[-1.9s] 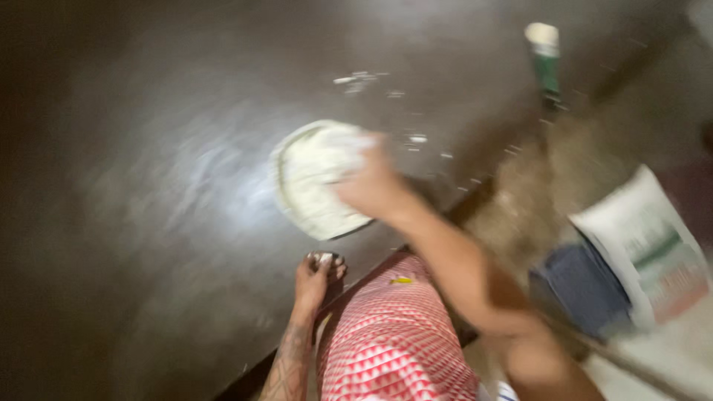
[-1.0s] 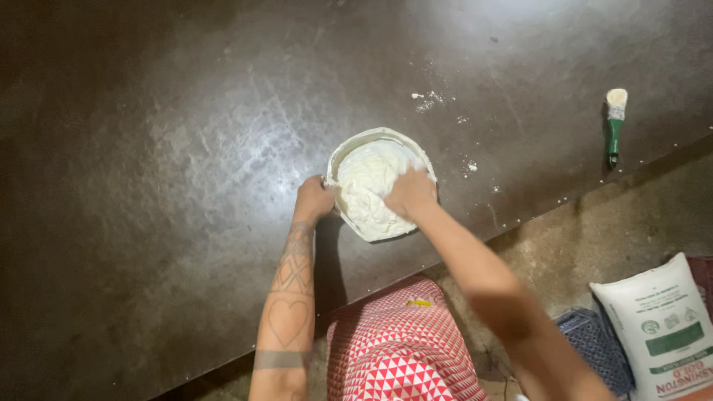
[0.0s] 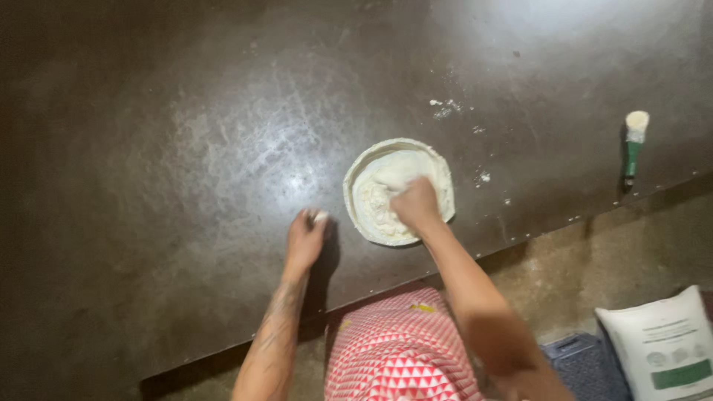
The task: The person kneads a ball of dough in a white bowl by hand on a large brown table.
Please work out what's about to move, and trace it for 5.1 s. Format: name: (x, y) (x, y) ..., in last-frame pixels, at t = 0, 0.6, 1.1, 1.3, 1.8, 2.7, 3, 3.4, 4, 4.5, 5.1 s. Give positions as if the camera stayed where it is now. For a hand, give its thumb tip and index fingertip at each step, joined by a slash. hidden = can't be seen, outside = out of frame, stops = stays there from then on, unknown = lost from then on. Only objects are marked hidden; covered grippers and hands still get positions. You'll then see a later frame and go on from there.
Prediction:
white bowl: (399, 192) (403, 190) (395, 187) (388, 190) (389, 192) (379, 187) (387, 182) (383, 187) (379, 193) (379, 193) (373, 199)
soft white dough: (390, 198) (395, 195) (387, 192) (432, 159) (377, 196) (407, 169) (379, 179) (374, 192) (374, 187) (369, 199) (367, 195)
left hand: (324, 215)/(324, 213) (351, 177)/(348, 170) (362, 235)/(364, 240) (344, 246)/(345, 245) (334, 207)/(328, 204) (347, 216)/(345, 208) (349, 212)/(342, 199) (349, 218)/(348, 210) (343, 250)/(344, 248) (320, 218)/(317, 216) (343, 234)/(335, 224)
right hand: (398, 190)/(419, 166) (394, 205)/(421, 195) (385, 189)/(387, 172) (418, 180)/(413, 155) (387, 205)/(400, 195) (391, 190)/(395, 170) (382, 210)/(379, 190) (381, 192)/(398, 178) (377, 182)/(373, 167) (381, 204)/(388, 184) (364, 214)/(380, 199)

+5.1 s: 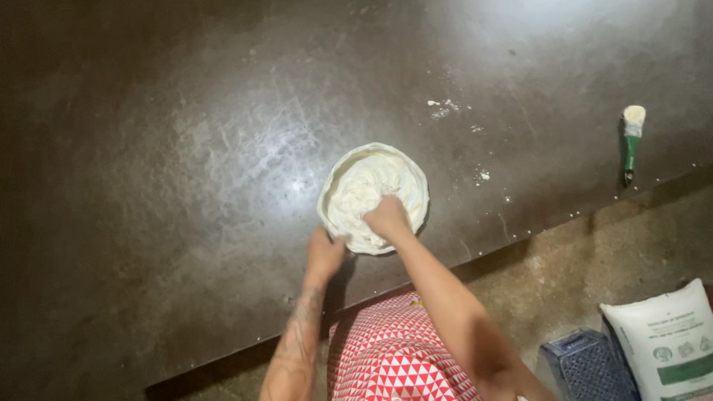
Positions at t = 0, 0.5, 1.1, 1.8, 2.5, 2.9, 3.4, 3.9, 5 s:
white bowl: (373, 198) (369, 201) (372, 197) (397, 196) (399, 197) (370, 207) (360, 220) (353, 224) (352, 224)
soft white dough: (368, 195) (425, 181) (371, 194) (388, 214) (379, 230) (362, 214) (359, 215) (369, 217) (362, 212)
left hand: (345, 234)/(336, 225) (318, 229)/(318, 227) (334, 222)/(327, 215) (376, 157)/(362, 163) (371, 172)/(375, 174) (333, 273)/(332, 229) (306, 251)/(308, 228) (309, 212)/(317, 200) (314, 228)/(308, 227)
right hand: (365, 214)/(380, 199) (389, 194)/(393, 186) (378, 220)/(386, 199) (372, 248)/(370, 217) (387, 258)/(384, 231) (381, 240)/(381, 218) (372, 230)/(381, 209) (330, 217)/(340, 213) (361, 237)/(353, 219)

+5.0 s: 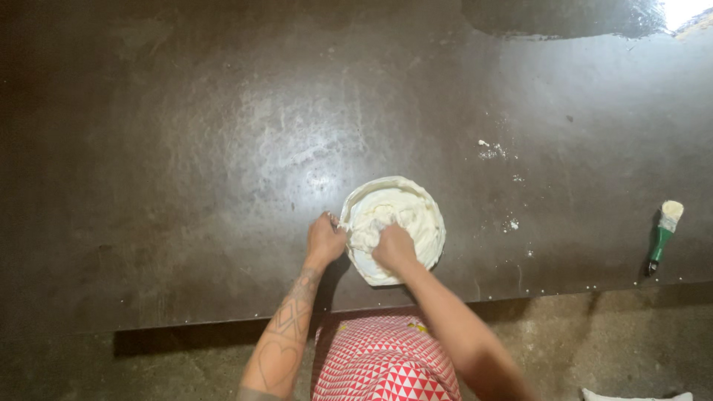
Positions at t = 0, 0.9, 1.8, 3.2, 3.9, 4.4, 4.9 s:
white bowl: (392, 231) (393, 212) (397, 218) stops
soft white dough: (390, 225) (384, 207) (385, 214) (389, 214) (461, 207) (387, 212) (388, 214)
left hand: (341, 226)/(335, 224) (355, 242)/(344, 239) (351, 228)/(352, 219) (354, 235)/(358, 235) (357, 246)/(357, 242) (343, 233)/(337, 219) (350, 191)/(334, 162)
right hand: (383, 248)/(380, 229) (391, 242)/(378, 213) (389, 227)/(411, 212) (385, 233)/(410, 231) (422, 211)/(431, 203) (403, 234)/(419, 235) (401, 243)/(408, 229)

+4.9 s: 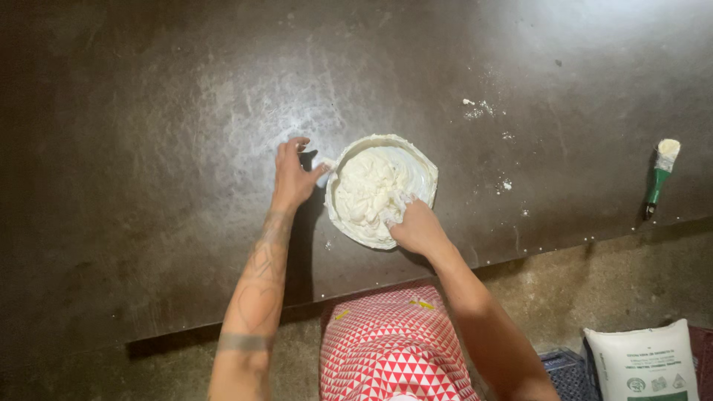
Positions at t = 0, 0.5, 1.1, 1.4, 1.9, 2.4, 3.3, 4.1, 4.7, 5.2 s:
left hand: (328, 172)/(306, 143) (312, 222)/(285, 182) (326, 209)/(328, 195) (334, 239)/(342, 235) (365, 277)/(354, 231) (328, 213)/(321, 183) (349, 270)/(340, 234) (339, 151)/(337, 149) (340, 244)/(344, 240) (329, 207)/(325, 206)
right hand: (387, 220)/(394, 205) (385, 217)/(389, 201) (386, 217)/(389, 200) (384, 218)/(389, 202) (392, 217)/(398, 200) (396, 215)/(401, 197) (405, 217)/(405, 194) (376, 214)/(402, 217) (388, 199)/(389, 182) (391, 211)/(395, 200)

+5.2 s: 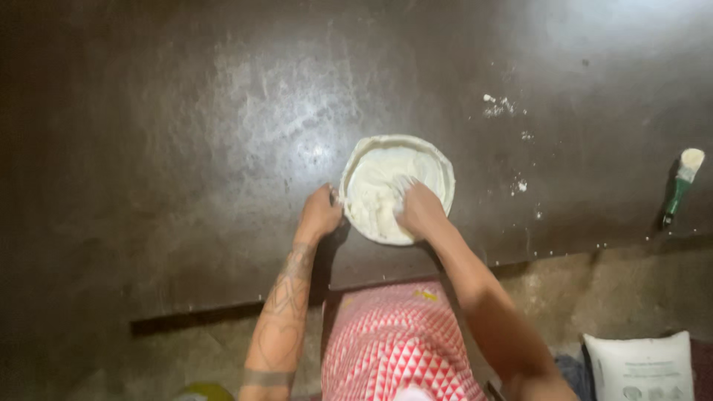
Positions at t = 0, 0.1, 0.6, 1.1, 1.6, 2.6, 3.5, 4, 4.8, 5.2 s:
white bowl: (397, 189) (395, 193) (399, 193) (387, 195) (394, 194) (391, 199) (401, 198) (408, 185) (414, 180) (414, 188)
soft white dough: (383, 197) (388, 195) (395, 192) (478, 182) (389, 195) (469, 201) (389, 196) (466, 160) (402, 182) (397, 187)
left hand: (339, 199)/(334, 197) (338, 196)/(333, 196) (344, 201)/(339, 200) (363, 238)/(367, 233) (339, 199)/(331, 197) (344, 208)/(337, 203) (354, 215)/(356, 208) (366, 250)/(370, 240) (361, 164)/(358, 155) (368, 216)/(368, 208)
right hand: (402, 207)/(406, 195) (405, 208)/(409, 186) (392, 219)/(392, 208) (439, 198)/(443, 182) (391, 211)/(422, 196) (418, 211)/(421, 194) (388, 211)/(417, 201) (440, 182)/(442, 167) (406, 196)/(438, 191) (398, 201)/(410, 199)

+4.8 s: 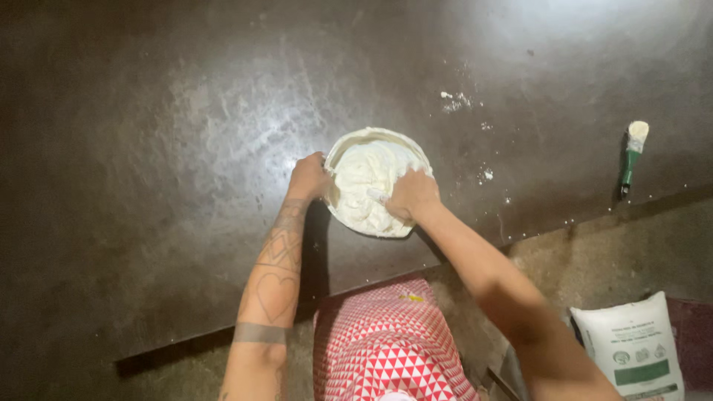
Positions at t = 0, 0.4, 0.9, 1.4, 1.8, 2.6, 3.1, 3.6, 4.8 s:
white bowl: (378, 183) (379, 191) (373, 194) (373, 194) (373, 191) (356, 200) stops
soft white dough: (371, 186) (368, 192) (515, 167) (370, 195) (373, 187) (389, 188) (357, 199) stops
left hand: (329, 173)/(325, 164) (343, 223)/(342, 216) (315, 248)/(317, 245) (315, 215)/(312, 210) (326, 197)/(321, 191) (341, 244)/(334, 230) (314, 203)/(308, 201) (316, 225)/(314, 217) (311, 203)/(305, 199)
right hand: (377, 199)/(407, 190) (371, 205)/(383, 202) (455, 179)/(467, 153) (378, 184)/(389, 169) (361, 222)/(364, 193) (364, 195)/(361, 186) (364, 230)/(394, 205) (346, 209)/(345, 194) (350, 208)/(359, 178)

